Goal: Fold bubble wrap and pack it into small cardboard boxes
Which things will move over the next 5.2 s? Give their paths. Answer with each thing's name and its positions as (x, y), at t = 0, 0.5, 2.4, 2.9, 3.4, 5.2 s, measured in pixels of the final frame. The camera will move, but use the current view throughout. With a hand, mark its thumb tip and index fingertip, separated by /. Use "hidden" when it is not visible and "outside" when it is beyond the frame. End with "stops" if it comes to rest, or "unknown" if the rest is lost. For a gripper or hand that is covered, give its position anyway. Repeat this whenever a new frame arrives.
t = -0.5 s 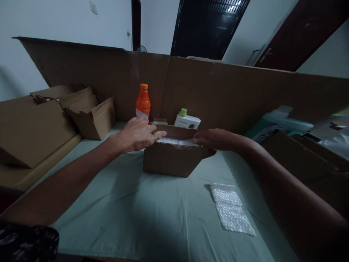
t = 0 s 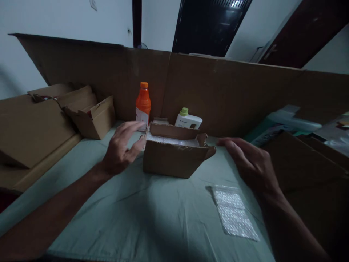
small open cardboard box: (174, 152) (184, 153) (58, 147) stops
bubble wrap sheet: (173, 141) (183, 142) hidden hidden hidden hidden
bubble wrap sheet: (234, 212) (234, 212) (234, 212) (234, 212) (237, 220) (162, 201)
cardboard box with red packets: (324, 204) (324, 204) (324, 204) (324, 204) outside (186, 157)
left hand: (144, 139)/(146, 126) (167, 153)/(162, 140) unknown
right hand: (223, 141)/(214, 145) (202, 156)/(200, 153) (132, 192)/(133, 179) outside outside (203, 188)/(202, 190)

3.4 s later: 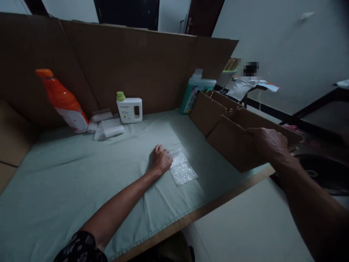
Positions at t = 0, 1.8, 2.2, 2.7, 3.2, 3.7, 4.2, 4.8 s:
bubble wrap sheet: (182, 168) (117, 191) (118, 189) (124, 171) (122, 156) (114, 181) (116, 191) (126, 183)
cardboard box with red packets: (243, 142) (127, 139) (124, 129) (124, 133) (124, 126) (121, 126) stops
left hand: (170, 158)/(168, 154) (104, 181)/(109, 180) (108, 176)/(115, 173) (112, 162)/(114, 161) (111, 152)/(111, 151) (105, 181)/(107, 178) (99, 189)/(98, 177) (97, 186)/(94, 170)
right hand: (246, 135)/(245, 136) (155, 158)/(157, 160) (153, 151)/(153, 147) (151, 148)/(150, 146) (149, 140)/(148, 138) (121, 186)/(119, 166) (121, 181)/(126, 181) (144, 159)/(140, 152)

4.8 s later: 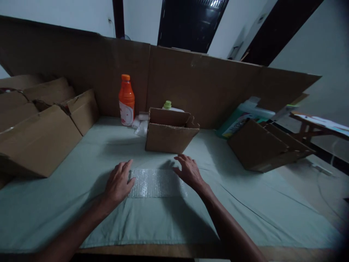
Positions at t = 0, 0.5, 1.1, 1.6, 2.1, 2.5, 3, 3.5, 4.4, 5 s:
bubble wrap sheet: (156, 183) (160, 181) (155, 187) (154, 204) (152, 206) (152, 196) (150, 196) (149, 197) (155, 203) (170, 193)
left hand: (132, 174)/(133, 159) (139, 193)/(143, 176) (129, 174)/(133, 173) (141, 179)/(148, 172) (140, 226)/(149, 218) (141, 207)/(147, 193) (142, 221)/(150, 207) (139, 204)/(143, 193) (151, 203)/(148, 201) (154, 130)/(155, 126)
right hand: (176, 167)/(174, 159) (183, 179)/(179, 172) (179, 186)/(175, 177) (170, 224)/(165, 201) (171, 237)/(165, 222) (167, 228)/(160, 217) (161, 216)/(152, 212) (155, 216)/(149, 208) (162, 207)/(163, 208) (177, 194)/(177, 196)

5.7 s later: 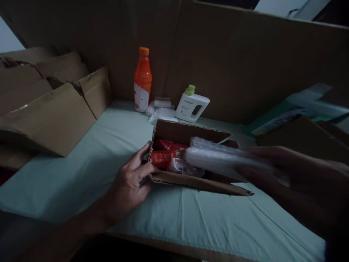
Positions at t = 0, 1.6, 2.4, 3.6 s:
cardboard box with red packets: (191, 162) (179, 150) (109, 103) (107, 98)
left hand: (145, 175)/(159, 174) (150, 171)/(147, 153) (119, 132)/(109, 124) (134, 143)/(136, 136)

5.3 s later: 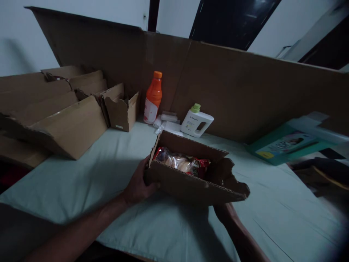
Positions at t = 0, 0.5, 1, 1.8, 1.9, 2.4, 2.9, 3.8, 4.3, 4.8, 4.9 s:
cardboard box with shiny snack bag: (188, 173) (182, 160) (180, 162) (182, 149) (182, 148) (187, 148) (186, 150) (186, 150) (186, 150) (188, 141) (189, 137)
long bubble wrap strip: (173, 133) (173, 133) (173, 133) (173, 133) (173, 133) (212, 185) (196, 192) (162, 213) (167, 219) (163, 224) (163, 224)
left hand: (159, 181)/(151, 155) (154, 177)/(144, 154) (153, 175)/(145, 155) (160, 160)/(157, 143) (160, 159)/(156, 145) (154, 159)/(156, 150) (152, 157)/(152, 145) outside outside (163, 147)/(164, 133) (163, 147)/(162, 132)
right hand: (205, 164)/(209, 163) (176, 135)/(176, 130) (220, 183)/(217, 176) (195, 168)/(194, 162) (196, 168)/(195, 161) (217, 206)/(208, 193) (172, 203)/(172, 189) (170, 211)/(161, 202) (181, 210)/(177, 203) (200, 154)/(199, 151) (199, 152)/(199, 148)

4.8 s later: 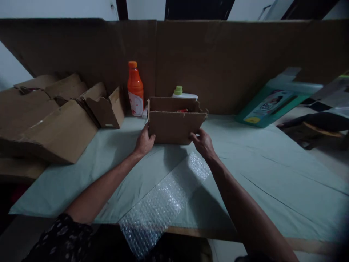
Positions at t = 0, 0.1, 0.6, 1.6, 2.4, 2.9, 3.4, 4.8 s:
cardboard box with shiny snack bag: (173, 122) (174, 117) (170, 115) stops
long bubble wrap strip: (166, 200) (166, 200) (167, 209) (160, 158) (160, 158) (165, 173) (163, 173) (152, 208)
left hand: (154, 134)/(152, 121) (154, 133)/(150, 120) (154, 195)/(163, 184) (185, 188)/(199, 176) (156, 145)/(153, 132) (162, 166)/(163, 154) (166, 192)/(169, 175) (150, 222)/(153, 225)
right hand: (189, 132)/(188, 130) (188, 131)/(189, 127) (190, 153)/(188, 155) (180, 138)/(180, 133) (184, 139)/(185, 130) (169, 143)/(168, 143) (160, 152)/(159, 145) (183, 232)/(178, 220)

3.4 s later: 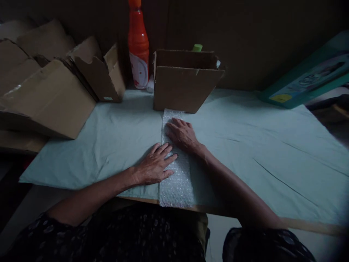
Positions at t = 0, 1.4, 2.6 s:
long bubble wrap strip: (176, 159) (165, 203) (164, 168)
left hand: (172, 172)/(176, 156) (156, 200)/(158, 202) (156, 179)/(161, 174)
right hand: (168, 131)/(167, 123) (189, 211)/(184, 200) (183, 183)/(180, 175)

